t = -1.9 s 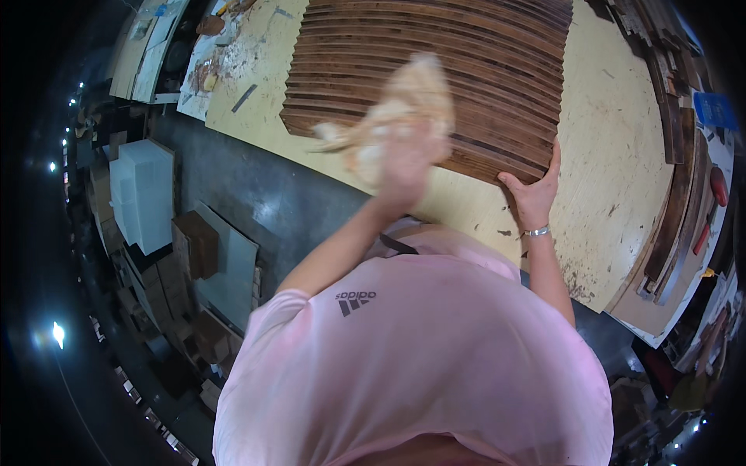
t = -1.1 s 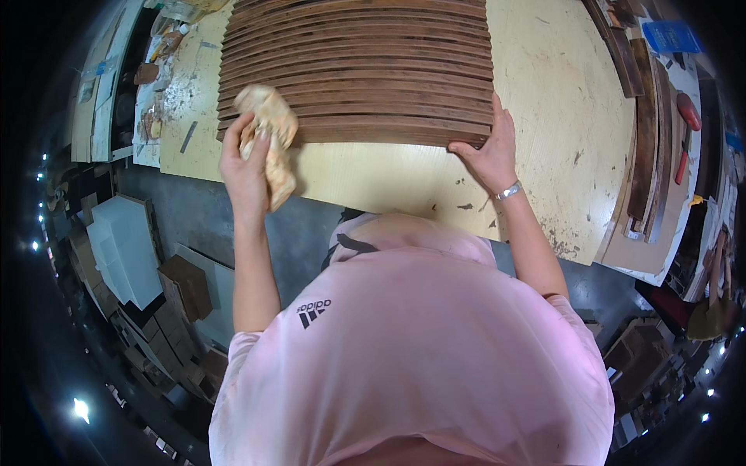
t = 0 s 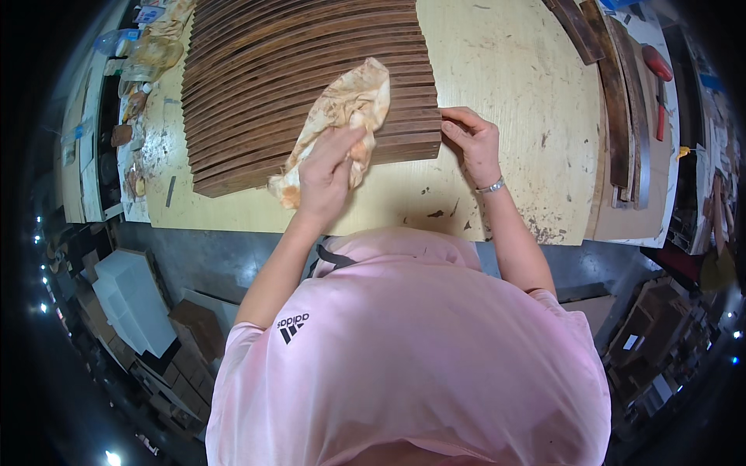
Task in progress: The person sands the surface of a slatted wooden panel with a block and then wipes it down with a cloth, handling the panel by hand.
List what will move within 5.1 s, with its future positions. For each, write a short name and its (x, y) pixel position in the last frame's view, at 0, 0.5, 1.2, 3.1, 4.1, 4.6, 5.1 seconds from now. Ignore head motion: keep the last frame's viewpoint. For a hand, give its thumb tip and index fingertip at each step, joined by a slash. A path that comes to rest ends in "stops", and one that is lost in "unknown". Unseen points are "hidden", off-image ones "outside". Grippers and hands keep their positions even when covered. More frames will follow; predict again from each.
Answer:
stained cream cloth: (338, 126) (366, 113) (272, 127) stops
gray sanding block: hidden hidden hidden hidden (309, 40) (437, 131) (443, 75)
left hand: (350, 156)/(369, 129) (392, 156)/(415, 124) (213, 119)/(205, 108) (154, 49)/(162, 44) (300, 36)/(297, 17) (405, 126)/(440, 103) (408, 88)/(446, 60)
right hand: (440, 127)/(440, 112) (409, 158)/(436, 102) (414, 155)/(445, 99) (461, 178)/(479, 139) (412, 159)/(443, 100) (402, 152)/(433, 100) (398, 146)/(429, 101)

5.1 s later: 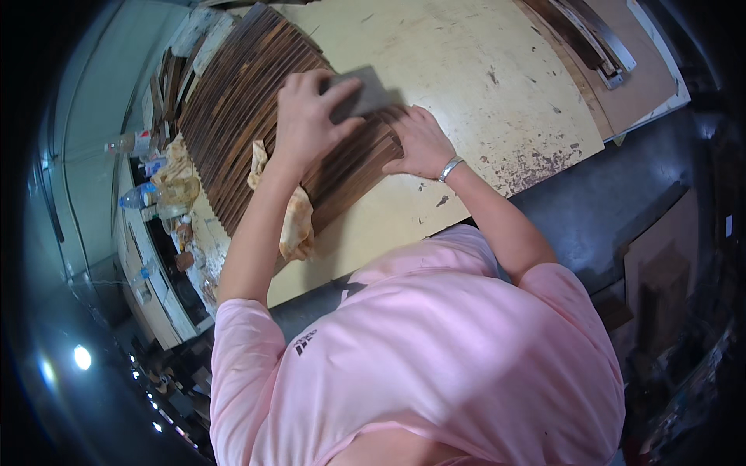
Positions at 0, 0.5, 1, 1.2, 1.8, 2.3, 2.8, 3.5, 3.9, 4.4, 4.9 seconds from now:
stained cream cloth: (287, 210) (287, 210) (288, 186) (287, 176) (338, 147) (345, 145) (322, 171) (368, 127) (262, 231) (282, 192) (297, 160)
gray sanding block: (357, 94) (213, 214) (216, 225) stops
left hand: (349, 119)/(354, 82) (217, 215)/(208, 216) (315, 209)/(304, 182) (305, 177)/(300, 165) (352, 155)/(357, 126) (359, 143)/(364, 130) (339, 170)/(333, 157) (397, 121)/(393, 104) (277, 226)/(270, 219) (303, 189)/(297, 177) (325, 164)/(319, 156)
right hand: (385, 164)/(386, 115) (399, 122)/(395, 109) (396, 154)/(394, 105) (398, 168)/(393, 104) (387, 163)/(380, 100) (380, 163)/(381, 98) (379, 166)/(381, 99) (382, 166)/(368, 107) (382, 164)/(379, 98) (377, 124)/(385, 100) (384, 121)/(384, 99)

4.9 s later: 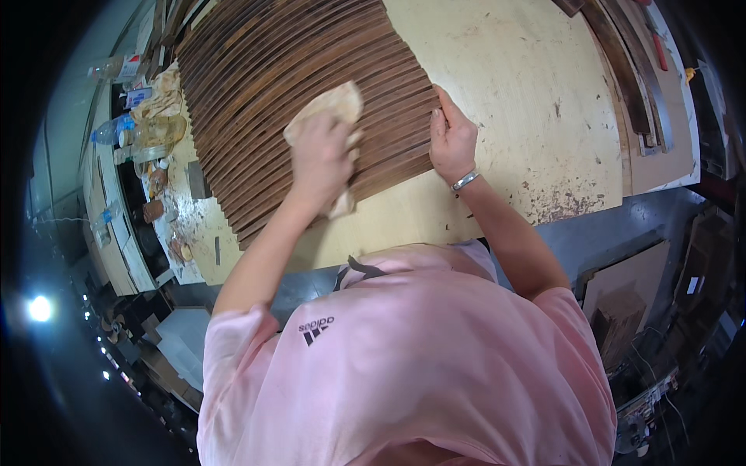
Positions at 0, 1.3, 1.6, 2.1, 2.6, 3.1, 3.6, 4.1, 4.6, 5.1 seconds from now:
stained cream cloth: (329, 130) (242, 204) (258, 206) (230, 227) (265, 188) (290, 163) (205, 114) (314, 21) (327, 14) (322, 17)
dark slatted wooden panel: (297, 103) (297, 103) (297, 103) (297, 103) (297, 103) (297, 103) (297, 103) (288, 89) (288, 79) (294, 72)
left hand: (355, 141)/(351, 131) (262, 209)/(253, 196) (298, 189)/(288, 167) (268, 210)/(269, 200) (321, 178)/(322, 168) (330, 174)/(313, 123) (211, 86)/(218, 64) (366, 33)/(379, 20) (386, 24)/(385, 19) (373, 29)/(374, 24)
right hand: (435, 111)/(440, 87) (437, 107)/(438, 85) (439, 101)/(444, 78) (394, 101)/(403, 71) (405, 97)/(406, 69) (405, 113)/(405, 83) (407, 103)/(412, 65) (370, 56)/(403, 32) stops

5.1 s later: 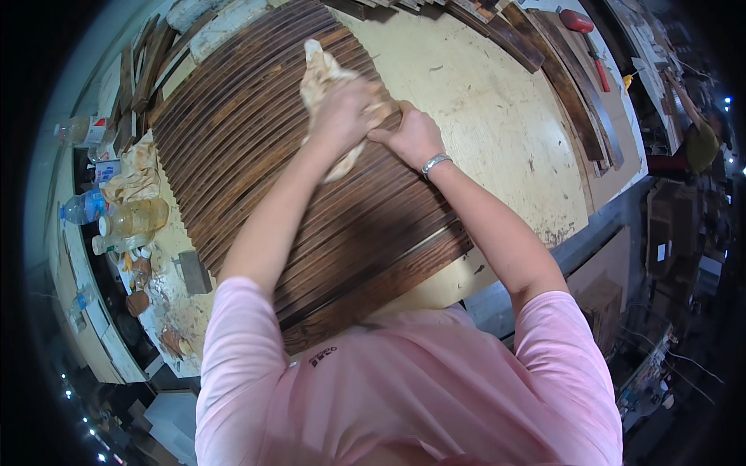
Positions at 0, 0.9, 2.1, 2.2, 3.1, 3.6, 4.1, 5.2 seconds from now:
stained cream cloth: (336, 103) (221, 214) (207, 311) (218, 323) (222, 318) stops
small yellow sponge piece: (184, 346) (184, 346) (184, 346) (184, 346) (172, 330) (269, 190) (263, 193) (301, 130)
dark slatted wooden panel: (291, 154) (293, 172) (291, 169) stops
left hand: (372, 109)/(371, 103) (279, 176)/(268, 171) (198, 286)/(191, 280) (216, 296)/(214, 289) (177, 326)/(169, 329) (268, 188)/(274, 170) (262, 195)/(273, 186) (300, 122)/(310, 120)
right hand: (370, 136)/(397, 110) (373, 125)/(397, 107) (373, 119)/(399, 100) (369, 119)/(393, 101) (378, 115)/(398, 97) (375, 119)/(402, 98) (370, 121)/(398, 103) (369, 124)/(397, 103)

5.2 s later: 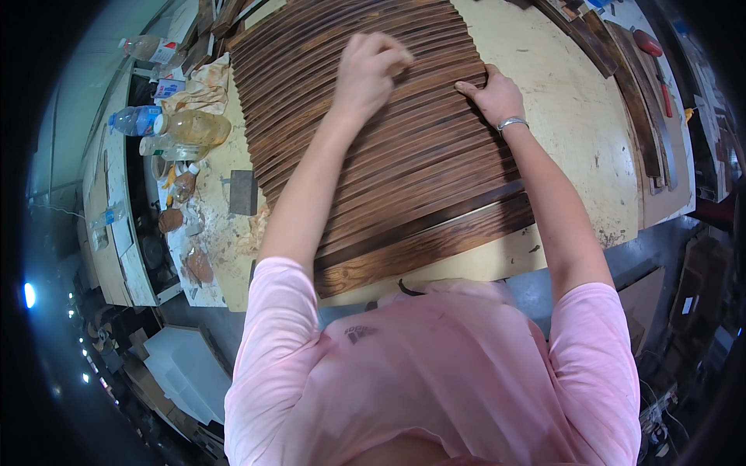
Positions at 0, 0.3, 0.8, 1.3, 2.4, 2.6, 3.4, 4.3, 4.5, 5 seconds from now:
small yellow sponge piece: (399, 64) (464, 59) (277, 135) (394, 121) (298, 157) (265, 161) (319, 127) (217, 235) (217, 237) (220, 246)
left hand: (394, 62)/(405, 61) (450, 54)/(470, 52) (269, 134)/(281, 126) (388, 113)/(397, 113) (286, 155)/(303, 145) (255, 168)/(264, 151) (314, 130)/(326, 117) (217, 237)/(215, 224) (222, 243)/(216, 229) (258, 239)/(255, 227)

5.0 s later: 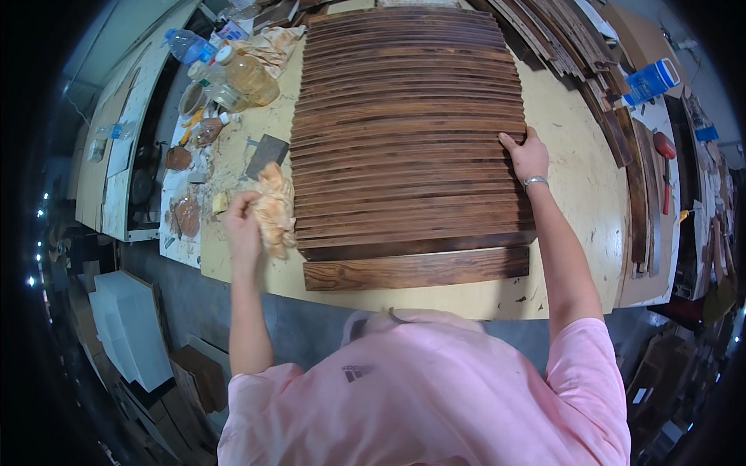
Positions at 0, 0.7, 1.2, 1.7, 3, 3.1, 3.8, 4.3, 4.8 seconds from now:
stained cream cloth: (273, 210) (455, 165) (323, 159) (479, 148) (343, 163) (343, 163) (344, 162) (417, 222) (416, 213)
dark slatted wooden panel: (410, 122) (411, 124) (411, 126) (409, 132) (418, 156) (419, 154) (424, 154) stops
brown wooden slat: (417, 270) (417, 270) (417, 270) (417, 270) (421, 268) (421, 269) (429, 250) (427, 259) (427, 259)
left hand: (264, 209)/(265, 196) (487, 159)/(501, 139) (318, 162)/(326, 141) (475, 184)/(485, 145) (347, 179)/(353, 151) (348, 178)/(354, 150) (344, 171)/(352, 150) (425, 238)/(430, 210) (408, 230)/(416, 206)
right hand: (501, 134)/(522, 134) (500, 136)/(522, 138) (500, 135)/(521, 141) (501, 135)/(522, 140) (422, 283)/(417, 258) (422, 282)/(417, 255) (440, 257)/(438, 223) (479, 257)/(502, 197) (478, 257)/(501, 198)

